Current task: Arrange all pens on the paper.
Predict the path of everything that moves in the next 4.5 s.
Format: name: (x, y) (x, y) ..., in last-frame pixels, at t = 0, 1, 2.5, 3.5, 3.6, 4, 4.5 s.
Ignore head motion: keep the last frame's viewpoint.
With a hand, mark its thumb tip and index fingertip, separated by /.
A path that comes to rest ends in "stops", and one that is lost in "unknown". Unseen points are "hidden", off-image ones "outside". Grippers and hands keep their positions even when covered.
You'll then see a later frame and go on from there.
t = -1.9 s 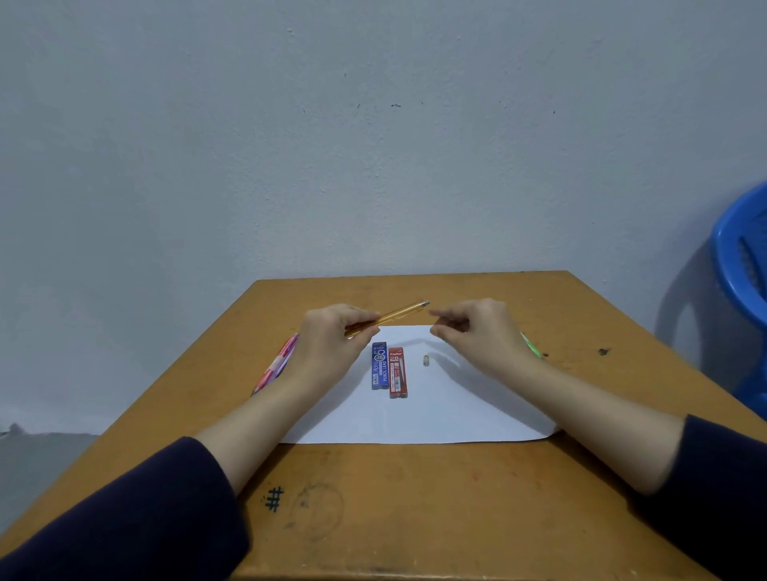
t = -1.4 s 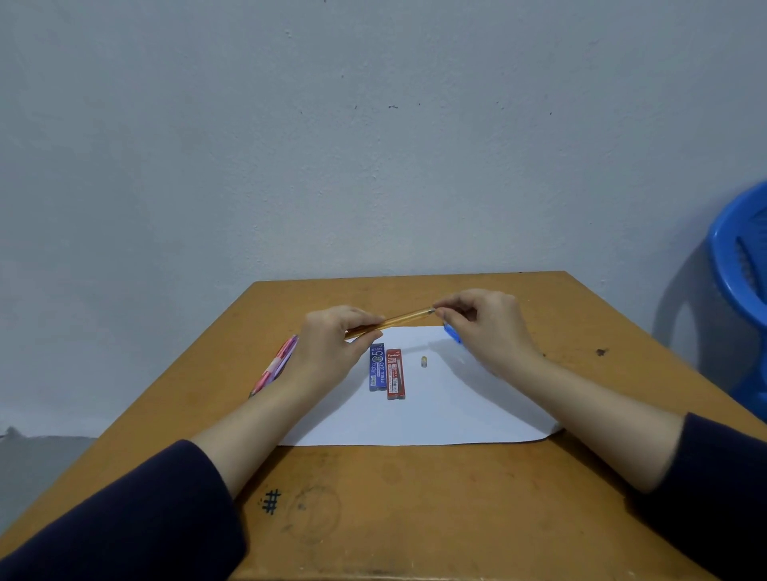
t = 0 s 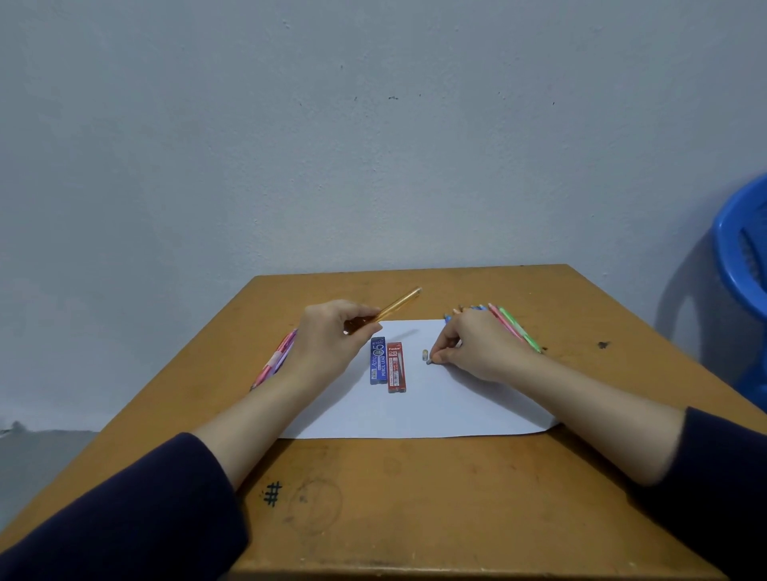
orange mechanical pencil: (379, 317) (407, 328) (453, 392) stops
blue pencil lead case: (378, 361) (378, 361) (378, 361) (378, 361) (378, 361) (378, 360) (390, 329)
left hand: (375, 325)/(377, 306) (411, 333)/(410, 319) (358, 340)/(359, 324) (364, 349)/(360, 326) stops
right hand: (429, 354)/(428, 354) (426, 298)/(432, 275) (448, 353)/(437, 346) (376, 370)/(379, 322) (374, 379)/(378, 321) (366, 377)/(369, 320) (381, 361)/(377, 281)

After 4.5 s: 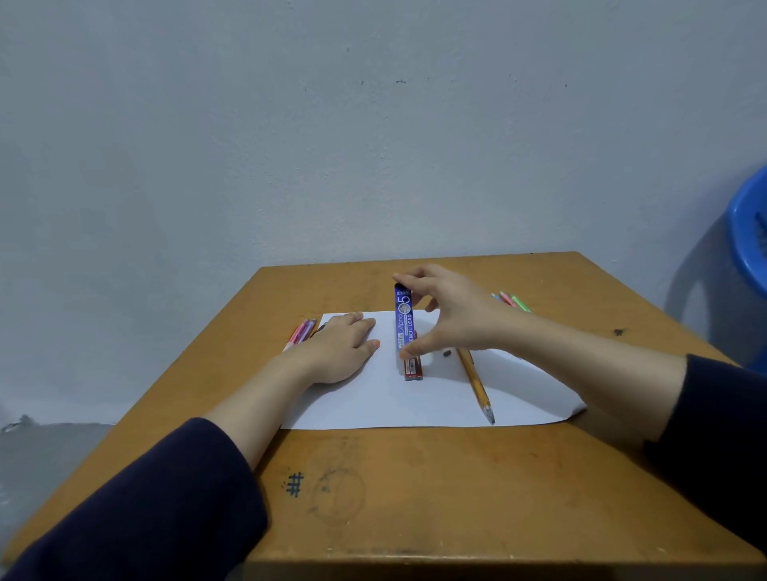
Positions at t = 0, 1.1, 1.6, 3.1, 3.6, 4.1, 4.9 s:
blue pencil lead case: (405, 319) (427, 307) (421, 300) (420, 304) (421, 306) (422, 312) (425, 301)
left hand: (377, 338)/(372, 315) (421, 312)/(427, 274) (397, 302)/(424, 282) (415, 310)/(427, 283) (412, 314)/(427, 284) (412, 319)/(428, 290) (429, 313)/(431, 275)
right hand: (397, 351)/(390, 270) (419, 342)/(429, 258) (453, 298)/(443, 273) (455, 311)/(446, 281) (457, 309)/(443, 279) (461, 305)/(445, 292) (451, 293)/(444, 281)

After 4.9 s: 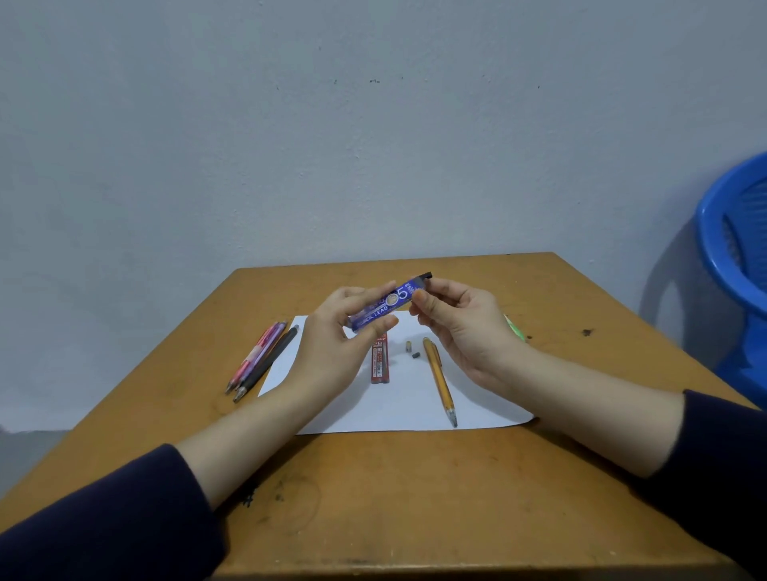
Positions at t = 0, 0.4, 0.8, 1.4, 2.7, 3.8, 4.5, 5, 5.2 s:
blue pencil lead case: (388, 303) (436, 285) (426, 292) (421, 292) (430, 283) (426, 290) (428, 289) (433, 287) (439, 286)
left hand: (392, 315)/(394, 276) (368, 287)/(383, 293) (329, 283)/(389, 295) (333, 290)/(389, 305) (338, 296)/(391, 312) (365, 298)/(398, 307) (391, 310)/(406, 327) (392, 316)/(401, 328) (391, 318)/(400, 328)
right hand: (414, 295)/(409, 283) (448, 259)/(442, 248) (429, 294)/(398, 268) (430, 295)/(413, 279) (435, 291)/(406, 288) (436, 294)/(408, 286) (434, 288)/(411, 279) (440, 288)/(416, 274) (446, 286)/(419, 272)

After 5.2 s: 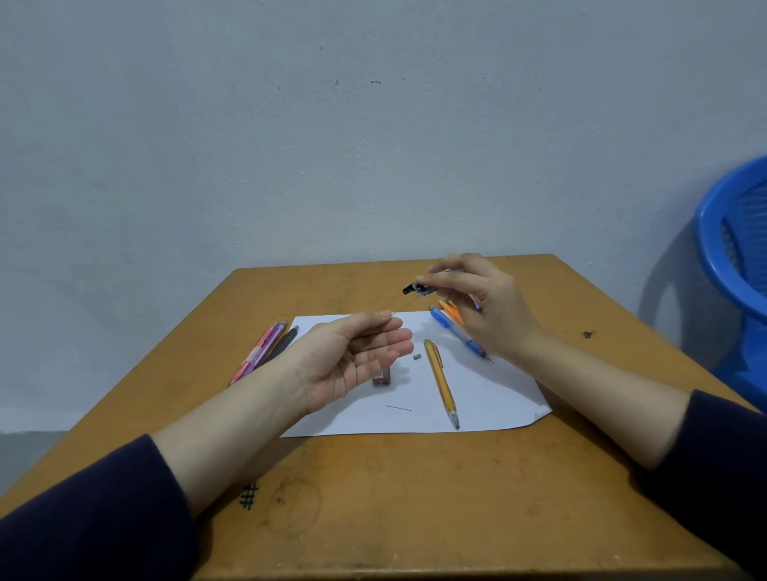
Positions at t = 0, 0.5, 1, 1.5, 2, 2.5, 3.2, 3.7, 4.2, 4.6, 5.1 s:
orange mechanical pencil: (442, 383) (442, 383) (442, 383) (442, 383) (442, 383) (442, 383) (442, 383) (442, 383) (451, 370) (465, 368) (459, 327)
blue pencil lead case: (441, 287) (449, 282) (440, 290) (421, 291) (357, 315) (345, 355) (349, 365) stops
long thin pencil lead: hidden (399, 293) (376, 288) (348, 281) (326, 272) (326, 272) (328, 273) (352, 284) (369, 292) (383, 299) (383, 298)
left hand: (393, 319)/(402, 329) (394, 320)/(405, 315) (380, 311)/(386, 307) (351, 299)/(355, 296) (325, 289)/(328, 285) (326, 289)/(328, 284) (330, 292)/(331, 287) (352, 304)/(354, 299) (364, 313)/(368, 309) (368, 315)/(374, 312) (358, 304)/(367, 301)
right hand: (447, 287)/(421, 273) (444, 285)/(430, 248) (434, 285)/(430, 244) (426, 277)/(420, 253) (365, 303)/(355, 283) (344, 336)/(340, 327) (355, 330)/(351, 308) (413, 349)/(415, 308) (429, 358)/(428, 326) (435, 353)/(428, 345) (435, 332)/(417, 315)

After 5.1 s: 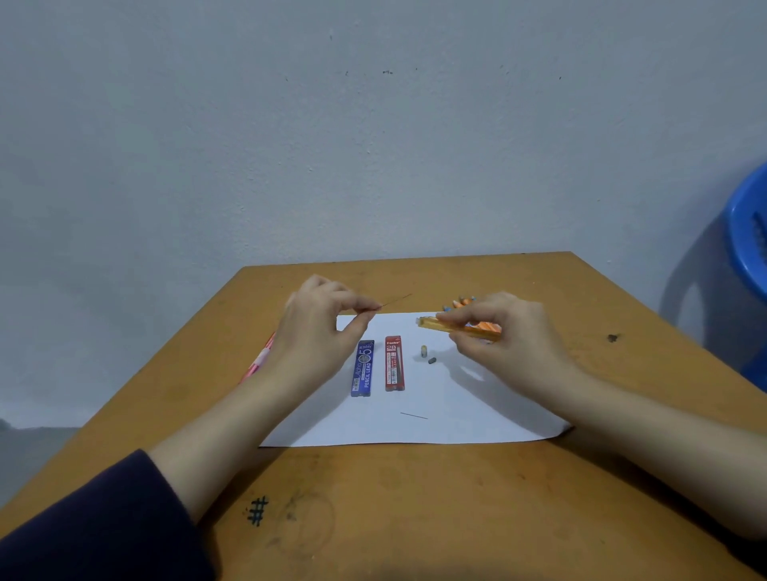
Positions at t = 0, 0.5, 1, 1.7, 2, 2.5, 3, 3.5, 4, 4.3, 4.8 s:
orange mechanical pencil: (479, 332) (482, 309) (483, 307) (476, 317) (469, 326) (445, 334) (410, 341) (383, 355) (376, 349) (387, 332) (400, 340)
small gray pencil eraser: (431, 361) (431, 361) (431, 361) (431, 361) (431, 361) (431, 361) (431, 361) (431, 361) (433, 344) (439, 319) (431, 326)
long thin pencil lead: (397, 300) (405, 307) (408, 306) (409, 319) hidden hidden hidden hidden hidden hidden hidden
left hand: (371, 306)/(381, 303) (377, 309)/(386, 305) (380, 312)/(389, 306) (393, 318)/(397, 309) (403, 320)/(399, 278) (421, 329)/(415, 300) (395, 291)/(391, 266) (395, 294)/(395, 268) (406, 310)/(413, 289) (412, 323)/(415, 298) (429, 343)/(425, 322)
right hand: (452, 335)/(433, 317) (467, 314)/(449, 293) (467, 311)/(451, 290) (459, 321)/(440, 303) (448, 327)/(430, 304) (433, 335)/(426, 310) (441, 321)/(431, 305) (431, 353)/(427, 345) (437, 336)/(429, 341) (444, 315)/(438, 316) (444, 322)/(436, 321)

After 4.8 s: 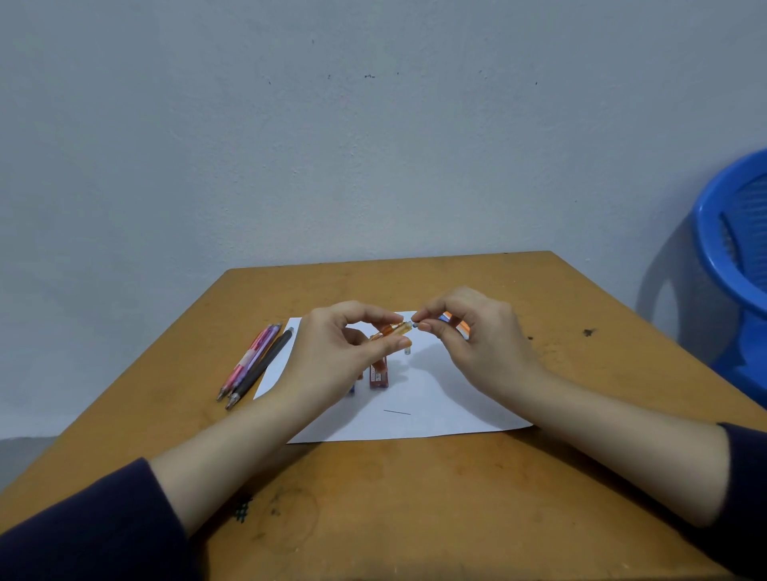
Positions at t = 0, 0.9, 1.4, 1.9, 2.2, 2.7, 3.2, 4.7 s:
orange mechanical pencil: (381, 337) (379, 338) (376, 337) (371, 334) (360, 329) (361, 333) (369, 338) (434, 326)
small gray pencil eraser: (412, 323) (412, 326) (411, 325) (405, 321) (391, 315) (393, 319) (403, 325) hidden
small translucent pencil cap: (407, 350) (407, 350) (407, 350) (407, 350) (404, 351) (410, 324) (412, 322) hidden
left hand: (410, 339)/(406, 319) (408, 344)/(403, 322) (408, 343)/(403, 319) (400, 337)/(398, 313) (388, 325)/(384, 305) (390, 330)/(388, 311) (402, 338)/(401, 320) (421, 342)/(431, 353)
right hand: (425, 319)/(417, 318) (416, 321)/(415, 318) (415, 329)/(414, 328) (423, 325)/(403, 316) (412, 349)/(393, 343) (423, 323)/(408, 320) (419, 318)/(404, 310) (446, 256)/(431, 249)

